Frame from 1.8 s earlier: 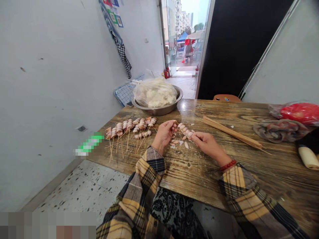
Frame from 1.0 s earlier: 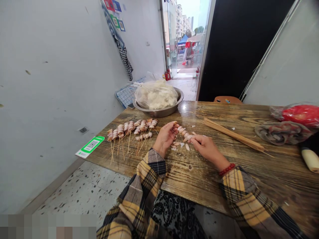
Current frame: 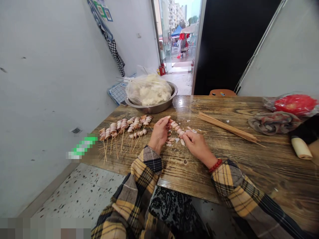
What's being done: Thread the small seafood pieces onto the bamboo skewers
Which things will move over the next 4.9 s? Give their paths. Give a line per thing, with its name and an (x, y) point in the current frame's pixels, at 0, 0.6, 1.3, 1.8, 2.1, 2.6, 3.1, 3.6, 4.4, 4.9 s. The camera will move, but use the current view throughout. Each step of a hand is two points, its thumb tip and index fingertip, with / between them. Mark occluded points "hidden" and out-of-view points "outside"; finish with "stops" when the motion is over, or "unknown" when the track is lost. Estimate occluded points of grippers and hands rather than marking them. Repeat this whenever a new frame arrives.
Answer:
bamboo skewer full of seafood pieces: (177, 129) (179, 128) (179, 126) (181, 124) (179, 122) (179, 123) (179, 123) (181, 122) (177, 126) (179, 123)
left hand: (169, 119)/(170, 118) (174, 121)/(175, 121) (178, 123)/(179, 123) (179, 123)/(181, 125) (184, 127)/(184, 128) (182, 124)/(183, 126) (183, 125)/(184, 126) (178, 121)/(182, 122) stops
right hand: (184, 135)/(181, 142) (183, 135)/(181, 141) (184, 134)/(181, 139) (186, 132)/(184, 137) (185, 132)/(184, 138) (185, 133)/(181, 136) (185, 134)/(182, 136) (185, 132)/(183, 135) (183, 135)/(179, 139) (184, 132)/(183, 136)

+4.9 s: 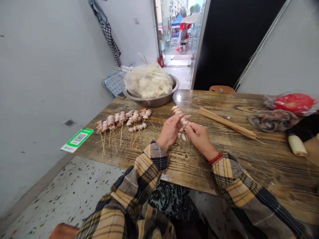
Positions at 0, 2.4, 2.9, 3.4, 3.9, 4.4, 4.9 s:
bamboo skewer full of seafood pieces: (180, 117) (153, 117) stops
bundle of bare bamboo skewers: (228, 123) (234, 127) (228, 127) (228, 125) (228, 126) (224, 124) (221, 126)
right hand: (187, 126)/(184, 131) (223, 121)/(222, 116) (217, 126)/(218, 122) (220, 123)/(220, 120) (219, 125)/(220, 123) (216, 125)/(216, 125) (213, 128)/(216, 126)

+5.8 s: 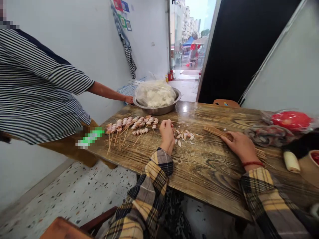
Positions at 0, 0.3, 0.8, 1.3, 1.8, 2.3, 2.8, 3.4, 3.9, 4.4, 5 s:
left hand: (171, 121)/(171, 125) (180, 121)/(180, 125) (196, 126)/(194, 132) (175, 122)/(175, 123) (179, 123)/(180, 123) (168, 125)/(170, 126) (177, 123)/(178, 123) (187, 126)/(188, 126) (189, 147)/(191, 146) (201, 148)/(201, 148) (197, 133)/(194, 134)
right hand: (224, 136)/(227, 134) (234, 127)/(231, 123) (204, 139)/(199, 136) (203, 140)/(200, 140) (201, 141)/(198, 141) (201, 141)/(198, 142) (202, 140)/(199, 143) (204, 136)/(201, 140) (205, 138)/(203, 140) (205, 137)/(203, 140) (207, 136)/(204, 137)

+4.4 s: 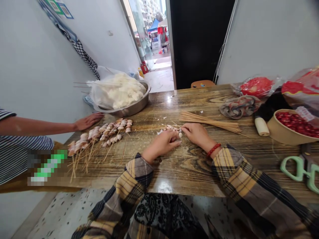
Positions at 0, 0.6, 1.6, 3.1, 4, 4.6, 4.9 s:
single bamboo skewer: (182, 127) (183, 125) (174, 129) (180, 132) (176, 131) (176, 134) (176, 134)
left hand: (179, 141)/(179, 141) (169, 128)/(168, 129) (170, 127)/(169, 129) (164, 125)/(165, 123) (170, 126)/(172, 127) (163, 123)/(165, 124) (163, 123)/(164, 123)
right hand: (182, 128)/(181, 131) (183, 127)/(181, 128) (175, 133)/(174, 130) (176, 129)/(171, 122) (173, 131)/(168, 130) (174, 136)/(165, 128) (174, 136)/(166, 128)

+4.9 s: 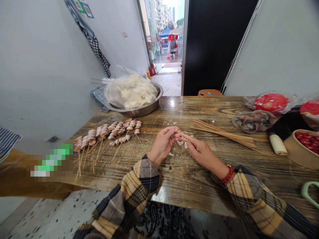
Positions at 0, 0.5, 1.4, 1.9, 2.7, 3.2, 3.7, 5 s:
single bamboo skewer: (189, 142) (190, 141) (190, 141) (188, 141) (183, 143) (181, 141) (183, 136) (203, 141)
small pale seafood piece: (177, 132) (177, 131) (178, 131) (177, 133) (176, 135) (176, 135) hidden (197, 126)
left hand: (178, 129)/(178, 129) (177, 130)/(177, 128) (179, 130)/(176, 127) (179, 130)/(180, 129) (176, 128)/(179, 132) (175, 128)/(178, 132) (181, 131)/(185, 135) (179, 138)/(182, 139)
right hand: (188, 143)/(179, 134) (187, 144)/(179, 133) (188, 144)/(179, 134) (187, 143)/(179, 134) (181, 143)/(177, 146) (180, 142)/(176, 147) (181, 137)/(179, 144) (198, 127)/(193, 132)

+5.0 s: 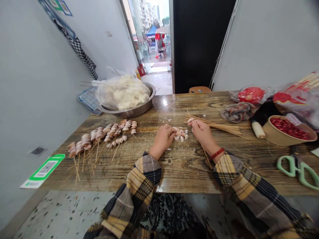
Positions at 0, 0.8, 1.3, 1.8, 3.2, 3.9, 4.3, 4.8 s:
single bamboo skewer: (196, 133) (191, 133) (184, 134) (187, 131) (182, 134) stops
small pale seafood piece: (190, 120) (185, 124) (178, 130) (182, 127) (177, 133) stops
left hand: (175, 133)/(177, 134) (174, 137)/(175, 138) (168, 127)/(169, 126) (169, 132)/(169, 132) (168, 123)/(168, 121) stops
right hand: (192, 121)/(187, 127) (186, 125)/(183, 131) (180, 132)/(178, 137) (184, 128)/(180, 133) (178, 136)/(176, 142) stops

